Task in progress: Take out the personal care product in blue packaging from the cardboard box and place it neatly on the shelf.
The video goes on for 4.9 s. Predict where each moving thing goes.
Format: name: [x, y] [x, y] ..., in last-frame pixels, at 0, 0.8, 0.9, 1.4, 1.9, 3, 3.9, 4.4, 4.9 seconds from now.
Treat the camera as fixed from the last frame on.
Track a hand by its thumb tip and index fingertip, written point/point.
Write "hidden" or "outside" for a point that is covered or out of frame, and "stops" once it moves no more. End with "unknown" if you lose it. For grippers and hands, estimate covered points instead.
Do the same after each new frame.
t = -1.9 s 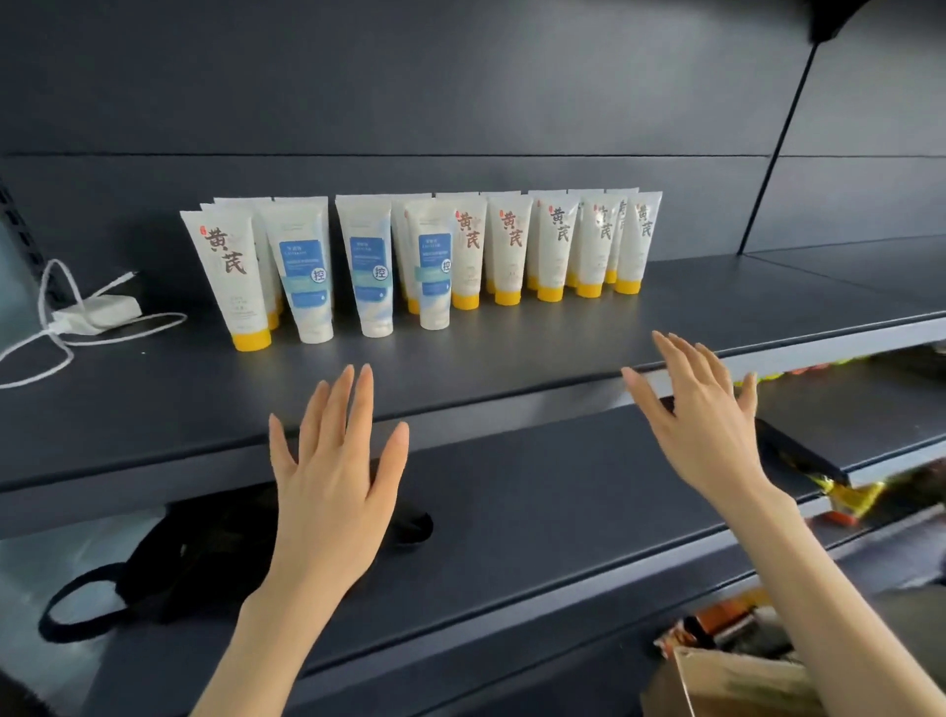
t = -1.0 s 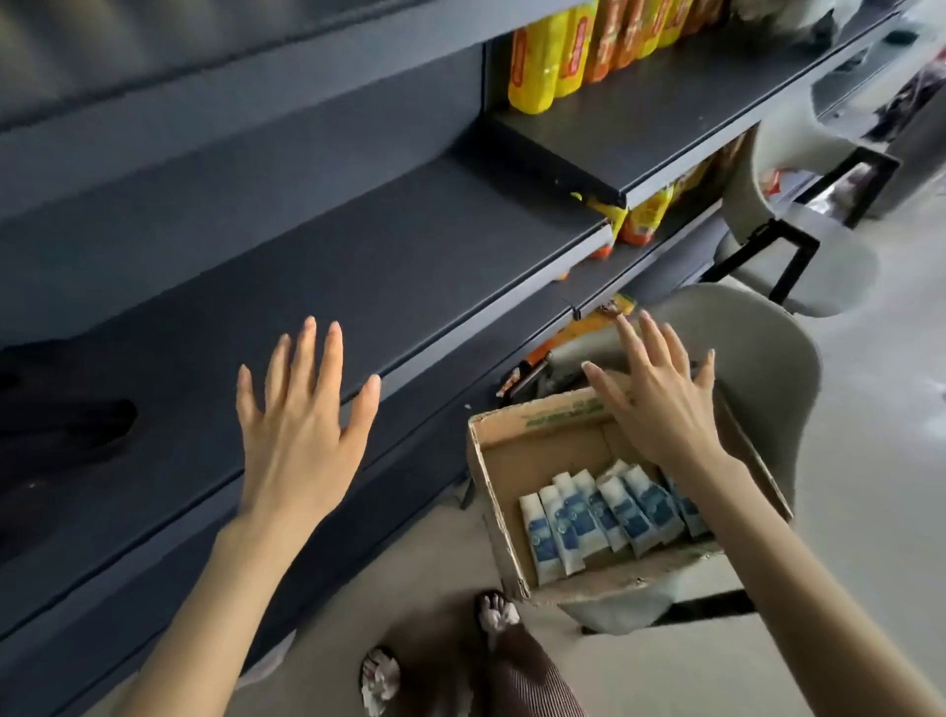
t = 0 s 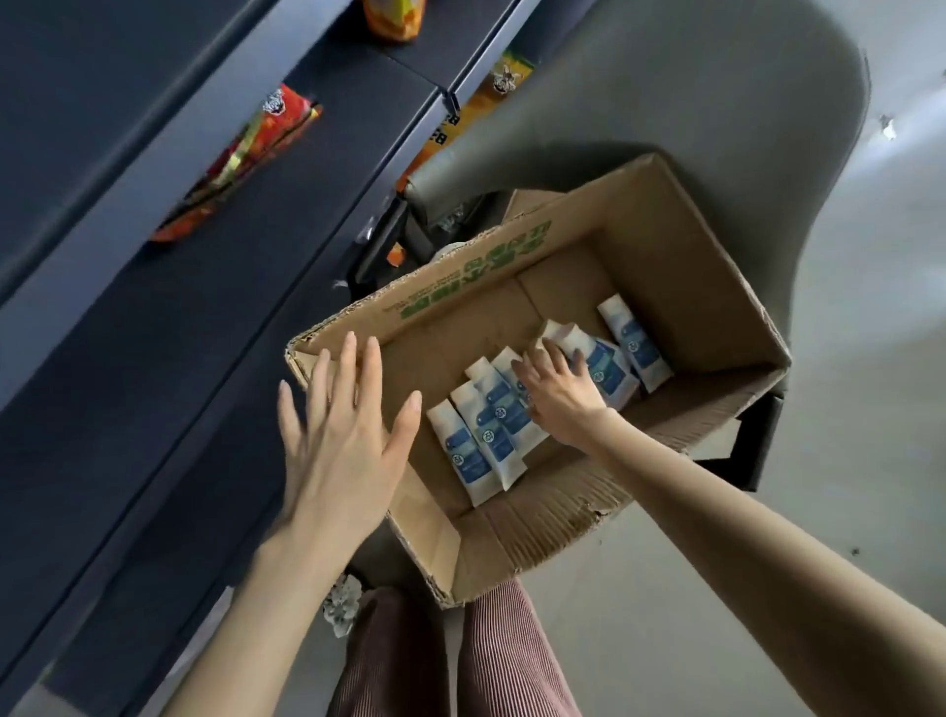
white tube with blue label: [573, 393] [576, 376] [559, 352] [440, 347] [395, 334] [375, 379] outside hidden hidden
white tube with blue label: [602, 367] [602, 367] [602, 367] [602, 367] [602, 367] [575, 344] [348, 495] hidden hidden
left hand: [414, 392]/[367, 334] [424, 382]/[394, 331] [425, 385]/[416, 346] [463, 340]/[460, 348] [410, 344]/[407, 315] [387, 387]/[388, 354] outside/[67, 514] unknown
right hand: [530, 403]/[515, 356] [581, 361]/[594, 344] [576, 335]/[593, 334] [493, 395]/[474, 388] [549, 386]/[530, 345] [612, 359]/[593, 345] [372, 530]/[344, 477] unknown

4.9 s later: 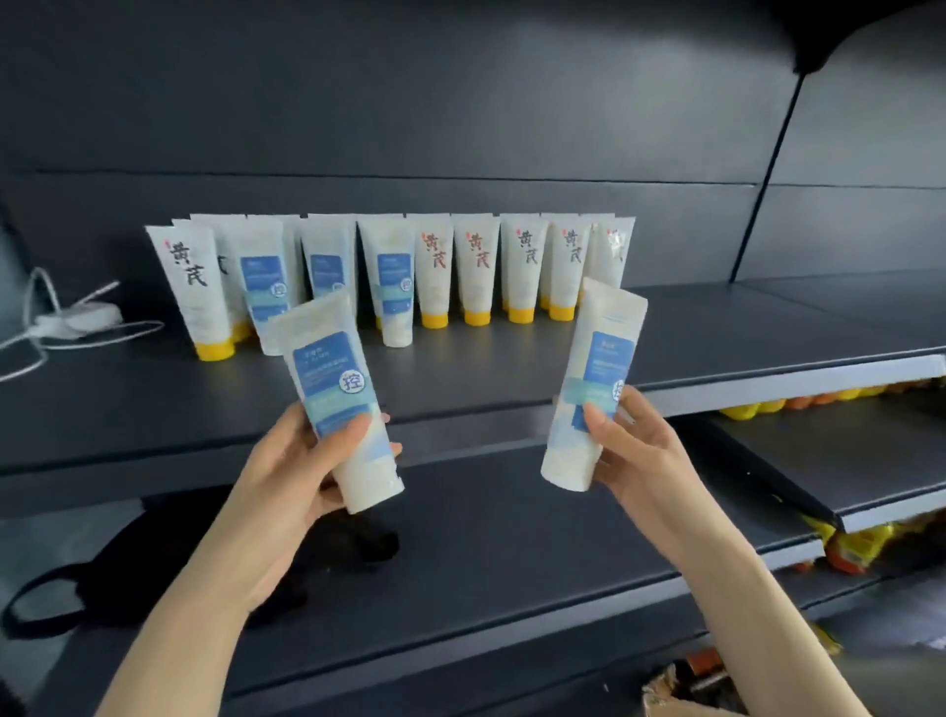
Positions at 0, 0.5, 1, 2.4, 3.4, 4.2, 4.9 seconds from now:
white tube with blue label: [340, 401] [172, 339] [197, 323] [450, 284] [488, 281] stops
white tube with blue label: [594, 384] [479, 257] [444, 280] stops
left hand: [371, 415]/[370, 381] [197, 348]/[223, 321] [216, 333]/[227, 307] [430, 313]/[424, 297] [346, 349]/[323, 314] [353, 365]/[331, 323] [579, 542]/[566, 475]
right hand: [591, 413]/[571, 388] [461, 280]/[477, 269] [438, 304]/[443, 285] [464, 252]/[452, 245] [477, 306]/[484, 276] [518, 295]/[530, 281] [739, 560]/[785, 515]

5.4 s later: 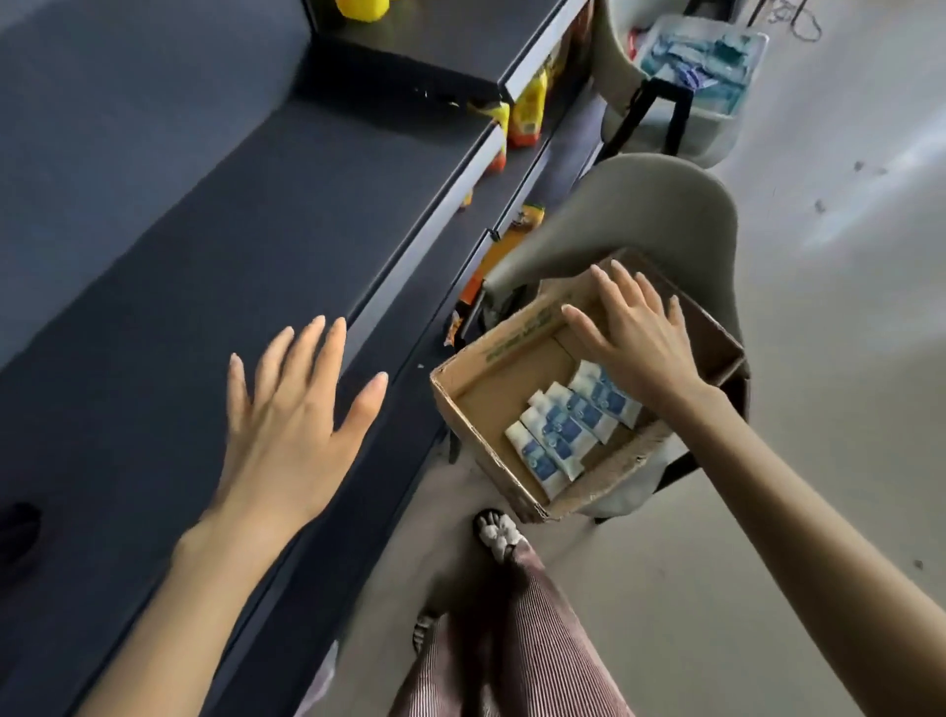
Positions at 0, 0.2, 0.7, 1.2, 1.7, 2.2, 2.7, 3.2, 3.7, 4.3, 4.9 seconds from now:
white tube with blue label: [537, 458] [537, 458] [537, 458] [537, 458] [545, 449] [526, 360] [492, 355] [458, 375] [457, 383] [472, 367] [240, 277]
white tube with blue label: [553, 444] [553, 444] [553, 444] [553, 444] [553, 444] [553, 444] [553, 444] [553, 444] [553, 444] [567, 436] [494, 244]
left hand: [378, 380]/[336, 311] [428, 368]/[385, 325] [476, 379]/[445, 350] [479, 380]/[448, 357] [469, 374]/[444, 357] [500, 360]/[479, 346] [499, 355]/[492, 355] [450, 365]/[455, 367] [449, 369]/[451, 375] [487, 364]/[480, 352] [308, 261]/[306, 212]
right hand: [568, 308]/[594, 262] [582, 338]/[604, 303] [535, 394]/[550, 369] [520, 439]/[507, 422] [536, 440]/[527, 423] [560, 367]/[555, 371] [522, 384]/[514, 385] [533, 439]/[512, 419] [535, 433]/[515, 414] [566, 427]/[581, 420] [508, 258]/[469, 255]

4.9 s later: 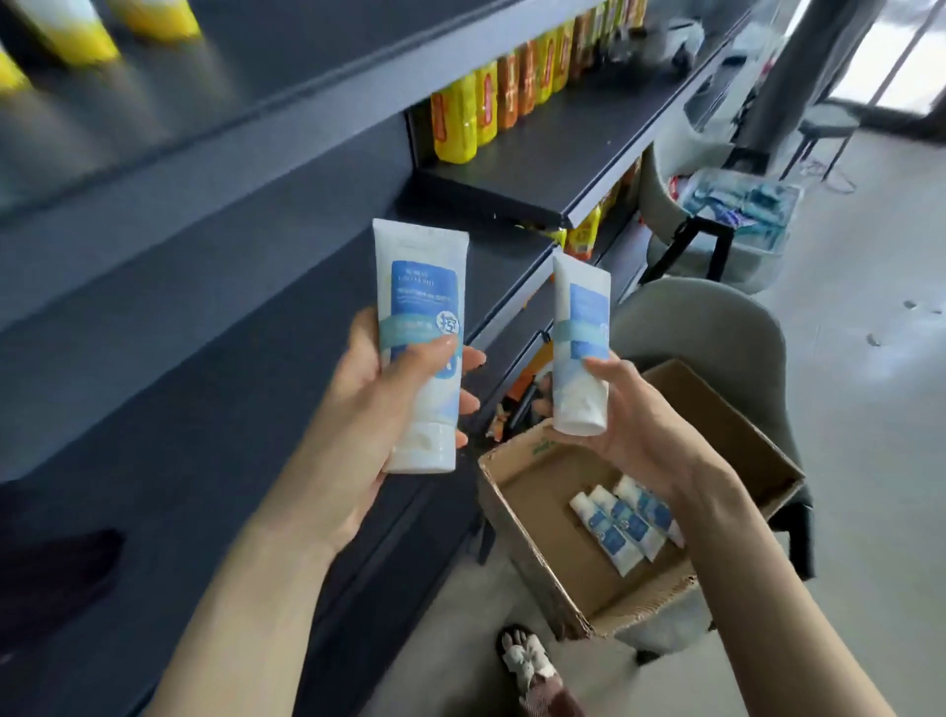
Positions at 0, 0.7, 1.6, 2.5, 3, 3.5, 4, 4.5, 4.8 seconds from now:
white tube with blue label: [421, 346] hidden hidden hidden outside outside outside outside outside
white tube with blue label: [581, 343] outside outside outside stops
right hand: [586, 356]/[547, 350] outside outside outside outside outside outside [83, 23]/outside [83, 24]/outside

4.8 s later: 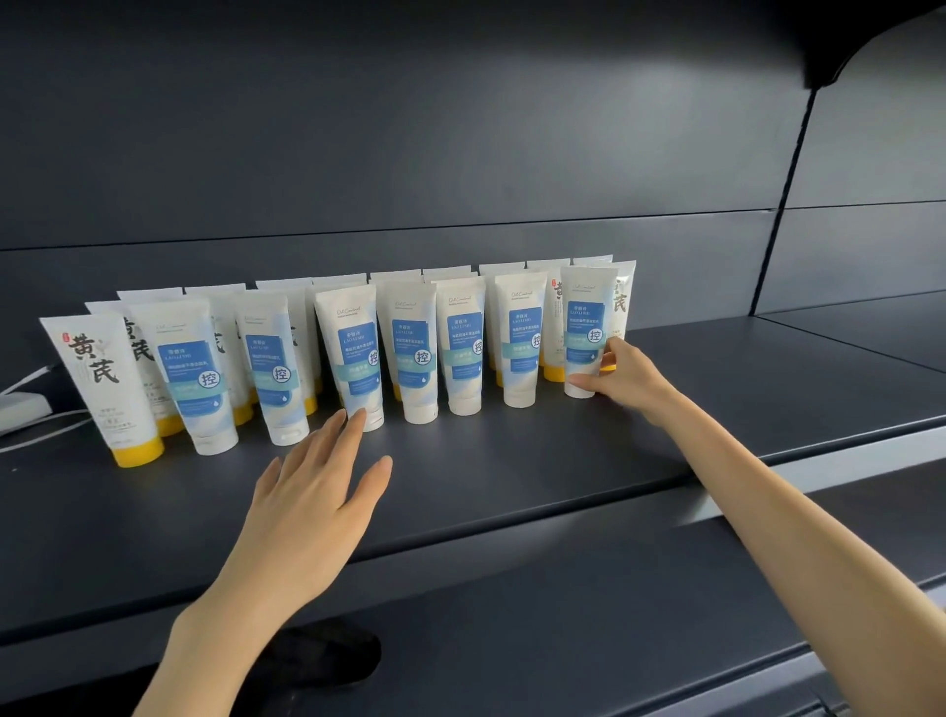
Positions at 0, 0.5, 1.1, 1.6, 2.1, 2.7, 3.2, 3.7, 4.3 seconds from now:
left hand: [379, 454]/[354, 390] [371, 482]/[351, 412] [462, 631]/[468, 521] outside/[624, 656] outside outside outside outside outside
right hand: [568, 373]/[586, 345] [613, 382]/[645, 354] [734, 615]/[788, 551] outside outside outside outside outside outside

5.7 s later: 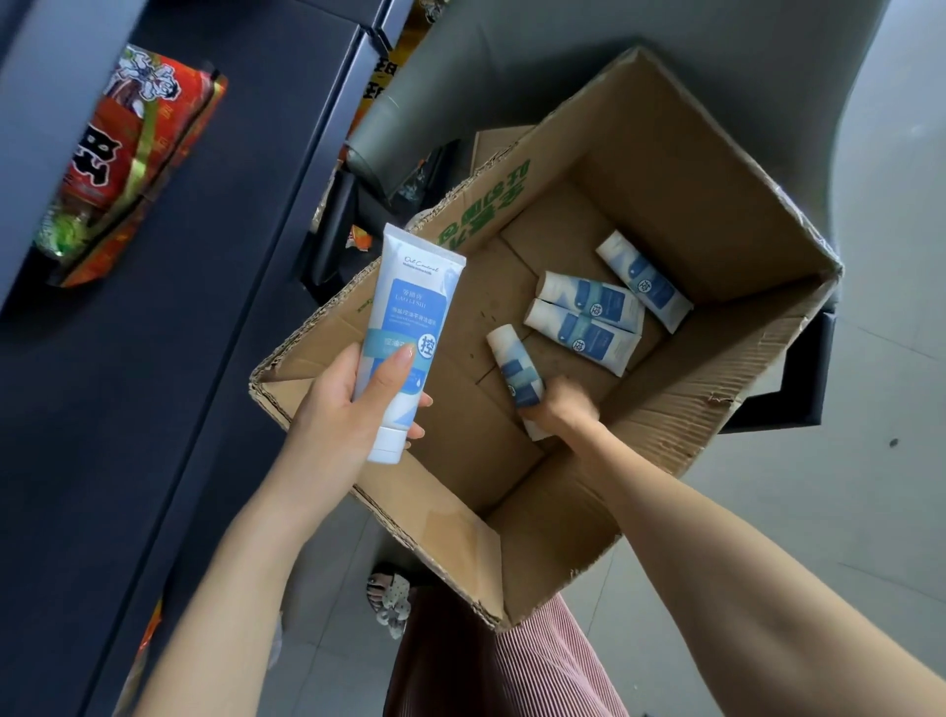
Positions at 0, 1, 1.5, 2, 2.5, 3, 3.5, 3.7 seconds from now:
white tube with blue label: [519, 378] [514, 576] hidden hidden hidden hidden hidden hidden
right hand: [521, 412]/[543, 394] [575, 416]/[516, 418] unknown

